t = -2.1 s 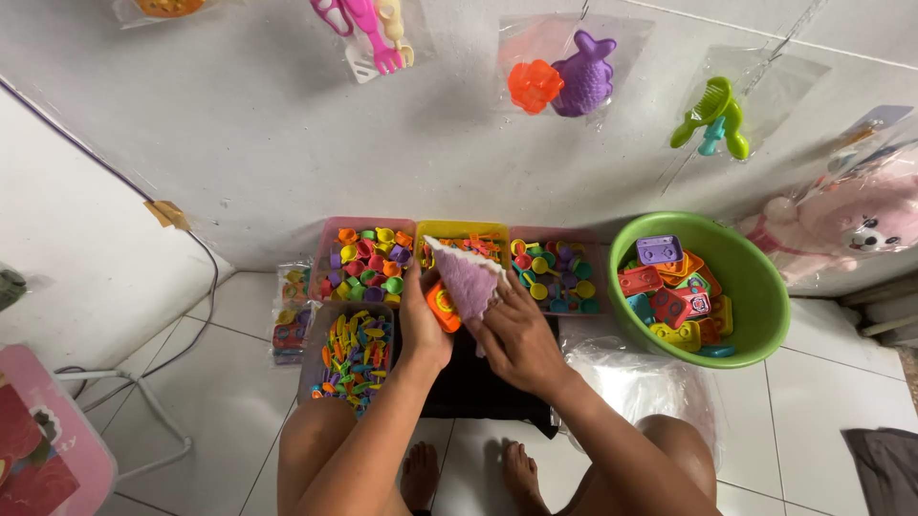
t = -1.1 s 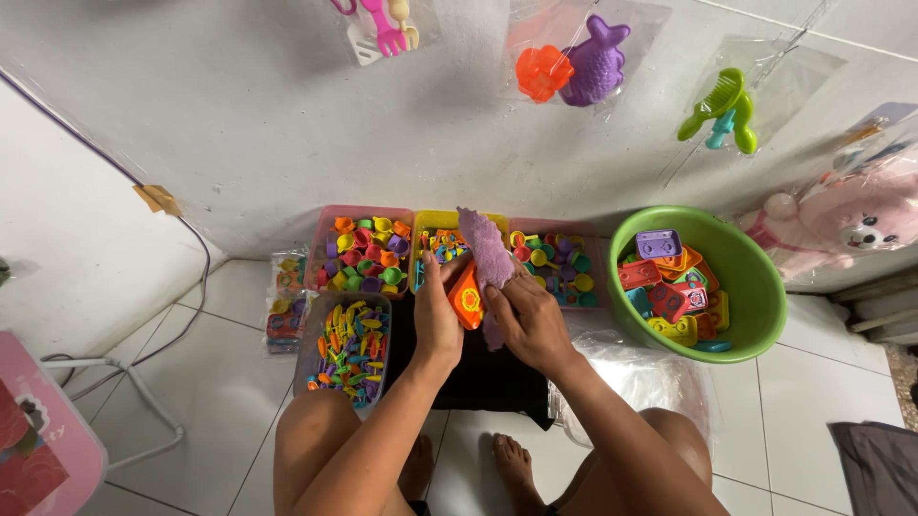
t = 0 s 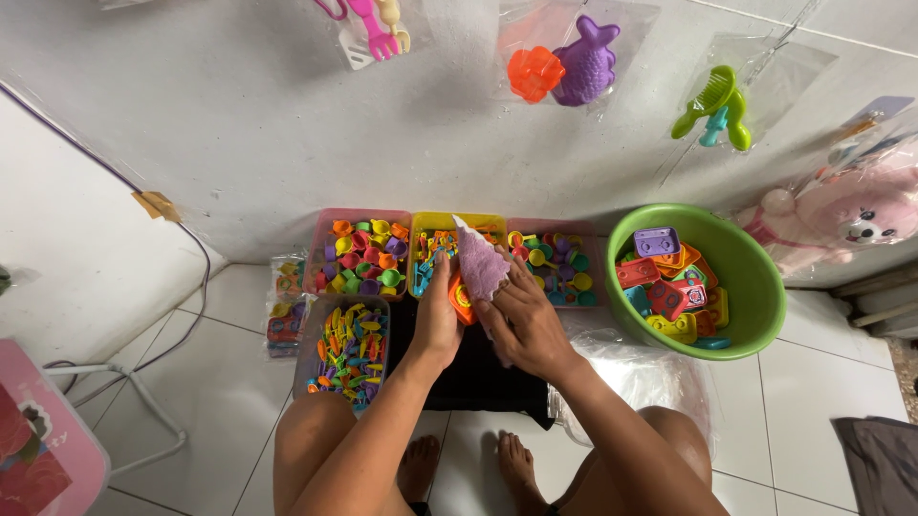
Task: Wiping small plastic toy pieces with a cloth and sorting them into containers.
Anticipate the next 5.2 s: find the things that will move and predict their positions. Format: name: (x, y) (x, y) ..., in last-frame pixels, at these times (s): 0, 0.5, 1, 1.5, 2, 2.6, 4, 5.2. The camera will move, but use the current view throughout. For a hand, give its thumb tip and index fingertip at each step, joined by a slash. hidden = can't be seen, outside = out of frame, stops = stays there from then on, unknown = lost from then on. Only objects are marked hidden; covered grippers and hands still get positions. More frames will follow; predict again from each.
orange toy stove: (460, 298) (457, 294) (454, 290) (477, 304) (445, 276) (476, 310) (450, 291) (433, 302)
purple and white cloth: (480, 267) (470, 281) (481, 270) (487, 257) (471, 268) (486, 268) (483, 276) (453, 281)
left hand: (439, 254)/(468, 241) (440, 248)/(474, 238) (407, 245)/(447, 240) (453, 252)/(497, 272) (408, 244)/(435, 226) (465, 284)/(478, 264) (430, 268)/(446, 252) (391, 252)/(434, 248)
right hand: (478, 300)/(473, 294) (464, 317)/(471, 319) (478, 298)/(483, 299) (487, 281)/(486, 261) (472, 304)/(469, 299) (482, 295)/(477, 282) (483, 299)/(481, 300) (466, 320)/(458, 314)

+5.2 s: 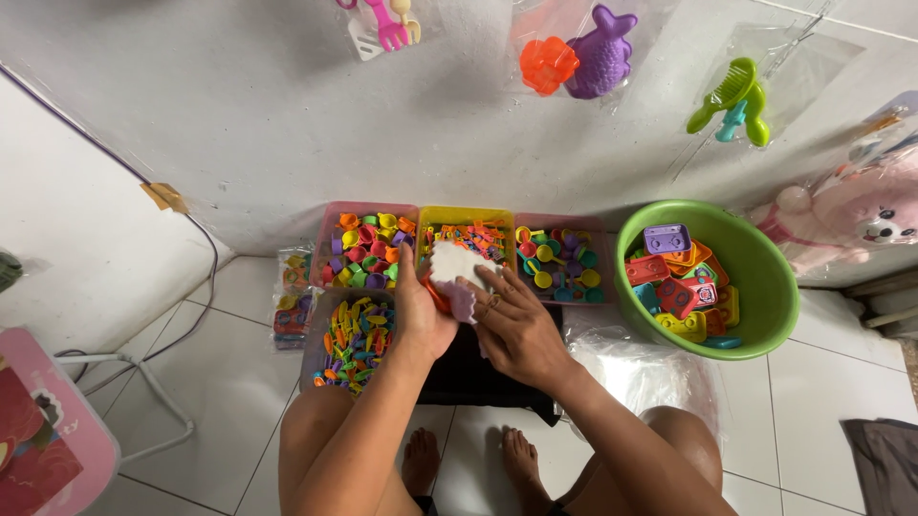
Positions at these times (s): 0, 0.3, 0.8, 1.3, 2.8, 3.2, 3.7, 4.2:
orange toy stove: (439, 297) (458, 300) (452, 298) (446, 296) (477, 296) (471, 294) (464, 291) (456, 288)
purple and white cloth: (459, 277) (476, 275) (473, 285) (463, 283) (489, 263) (471, 284) (465, 286) (482, 273)
left hand: (396, 246)/(440, 242) (430, 255)/(470, 255) (447, 252)/(479, 259) (404, 244)/(461, 244) (454, 234)/(497, 253) (426, 249)/(467, 259) (402, 229)/(458, 243) (425, 230)/(464, 241)
right hand: (472, 316)/(464, 309) (480, 304)/(467, 288) (478, 312)/(469, 302) (477, 313)/(463, 300) (506, 285)/(498, 264) (476, 312)/(463, 294) (476, 316)/(461, 300) (491, 298)/(486, 289)

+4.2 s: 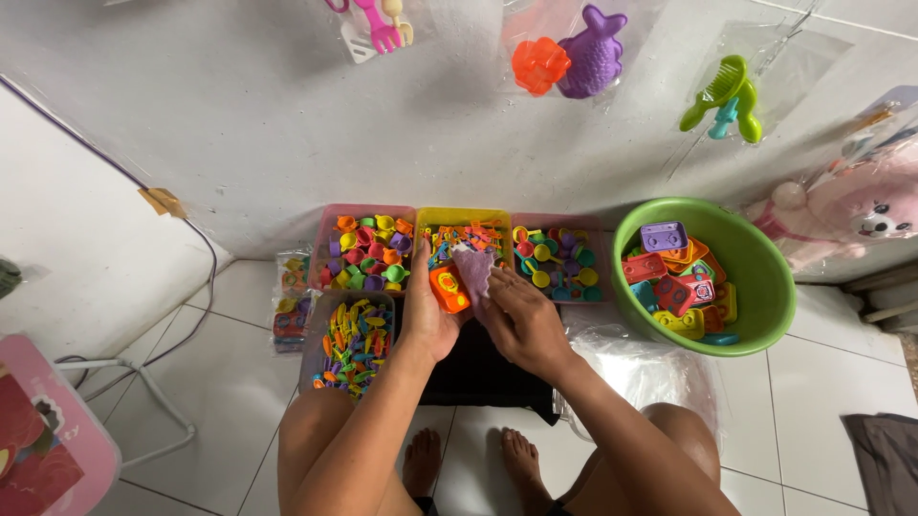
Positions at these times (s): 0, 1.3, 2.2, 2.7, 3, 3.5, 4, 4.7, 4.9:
orange toy stove: (450, 288) (435, 279) (456, 301) (443, 290) (447, 278) (458, 282) (471, 317) (475, 310) (481, 304)
purple and white cloth: (475, 272) (475, 289) (475, 284) (474, 301) (476, 314) (484, 334) (483, 292) (508, 301) (526, 281)
left hand: (417, 231)/(457, 241) (382, 248)/(440, 240) (419, 252)/(466, 255) (400, 254)/(453, 249) (416, 258)/(458, 250) (433, 261)/(460, 244) (449, 266)/(490, 286) (443, 258)/(494, 268) (437, 256)/(489, 267)
right hand: (484, 297)/(480, 288) (483, 306)/(471, 293) (483, 296)/(489, 302) (481, 307)/(479, 315) (479, 309)/(478, 316) (507, 292)/(493, 293) (495, 310)/(488, 308) (538, 274)/(529, 270) (548, 279)/(537, 273)

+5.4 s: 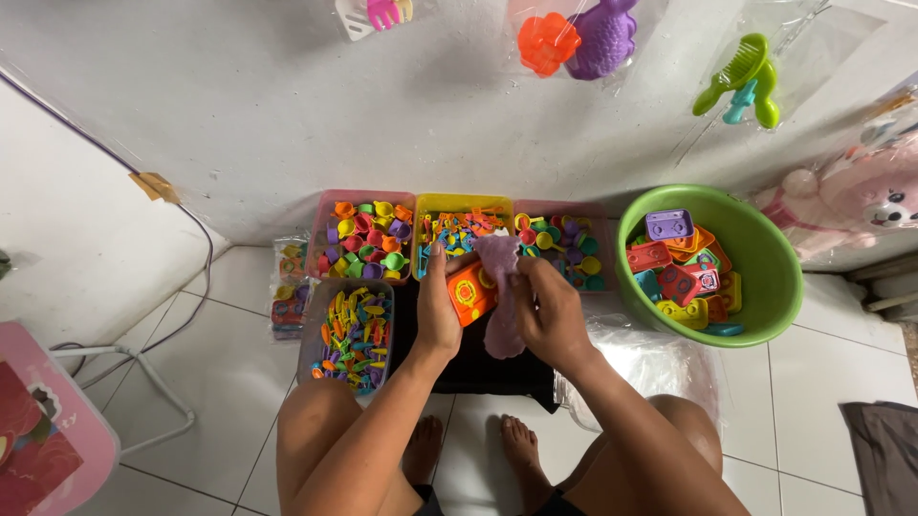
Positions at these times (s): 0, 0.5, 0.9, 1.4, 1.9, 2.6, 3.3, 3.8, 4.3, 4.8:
orange toy stove: (472, 292) (460, 279) (454, 270) (479, 274) (470, 268) hidden hidden (472, 274) (469, 267) (467, 259)
purple and white cloth: (501, 287) (501, 281) (493, 286) (503, 264) (499, 244) (482, 253) (480, 256) (492, 270) (490, 280) (481, 258)
left hand: (434, 246)/(486, 251) (410, 240)/(472, 235) (399, 238)/(454, 228) (474, 227)/(492, 239) (442, 242)/(492, 233) (457, 249)/(488, 240) (451, 252)/(482, 240) (466, 233)/(495, 232) (461, 235)/(492, 232) (454, 240)/(477, 230)
right hand: (518, 275)/(509, 275) (510, 276)/(507, 281) (519, 277)/(501, 279) (504, 275)/(510, 277) (496, 277)/(484, 253) (506, 283)/(494, 270) (498, 290)/(488, 281) (513, 278)/(496, 269) (508, 274)/(488, 268) (489, 285)/(478, 285)

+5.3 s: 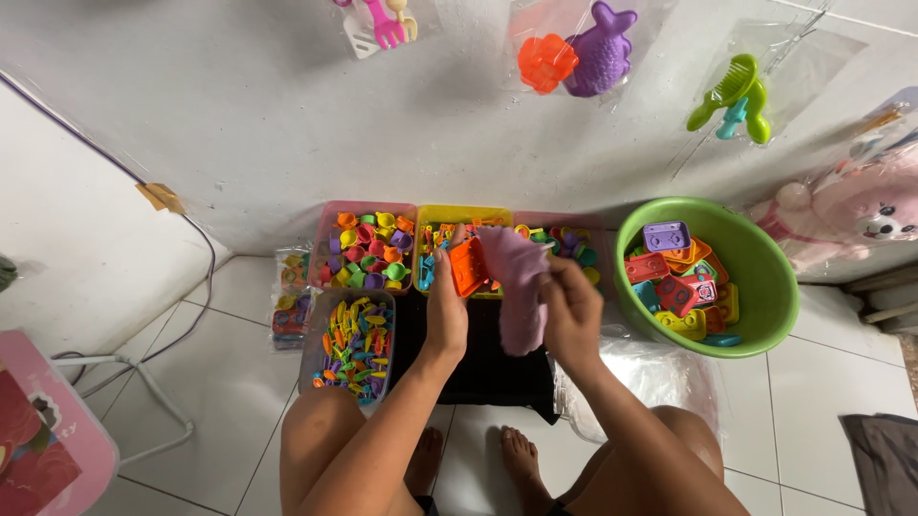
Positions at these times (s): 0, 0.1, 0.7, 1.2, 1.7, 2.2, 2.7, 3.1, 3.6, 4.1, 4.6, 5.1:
orange toy stove: (468, 267) (471, 276) (470, 276) (466, 279) (468, 279) (461, 276) (465, 271) (479, 280) (496, 298) (486, 295) (491, 303) (493, 314)
purple and white cloth: (518, 282) (490, 276) (499, 299) (495, 258) (499, 273) (499, 271) (498, 296) (502, 292) (513, 296) (508, 307) (508, 300) (502, 312)
left hand: (433, 247)/(474, 226) (453, 247)/(488, 231) (447, 246)/(489, 229) (445, 250)/(483, 241) (446, 247)/(489, 250) (432, 246)/(471, 240) (433, 247)/(470, 235) (460, 264)/(488, 243) (483, 274)/(520, 274) (466, 261)/(501, 297) (482, 258)/(515, 301) (490, 267)/(509, 313)
right hand: (544, 277)/(531, 267) (494, 307)/(488, 293) (522, 283)/(514, 276) (496, 299)/(485, 292) (498, 305)/(484, 304) (496, 299)/(486, 303) (531, 273)/(527, 268) (515, 285)/(506, 276) (515, 275)/(516, 280) (517, 280)/(514, 283) (512, 282)/(508, 284) (505, 286)/(499, 284)

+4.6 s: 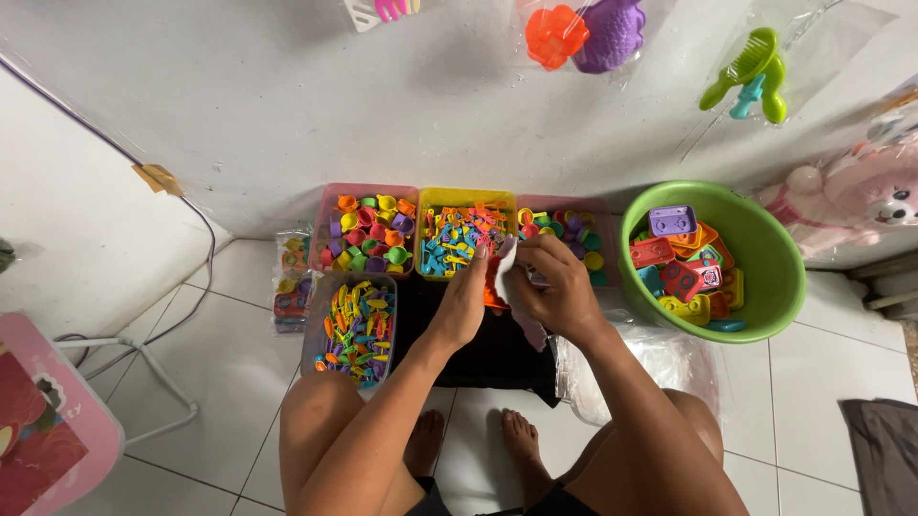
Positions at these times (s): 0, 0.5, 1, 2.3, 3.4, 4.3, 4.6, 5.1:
orange toy stove: (493, 282) (495, 294) (480, 269) (466, 267) hidden (475, 267) (479, 261) (465, 273)
purple and white cloth: (511, 280) (505, 291) (506, 272) (494, 270) (486, 264) (503, 265) (527, 236) (488, 257)
left hand: (484, 236)/(518, 281) (492, 245)/(512, 293) (471, 233)/(494, 227) (447, 228)/(487, 251) (471, 248)/(493, 258) (459, 230)/(500, 249) (438, 230)/(485, 244) (449, 233)/(483, 237)
right hand: (514, 261)/(511, 263) (508, 265)/(502, 263) (514, 273)/(506, 285) (502, 277)/(497, 294) (500, 284)/(474, 273) (532, 257)/(515, 255) (546, 251)/(521, 248) (506, 276)/(478, 270)

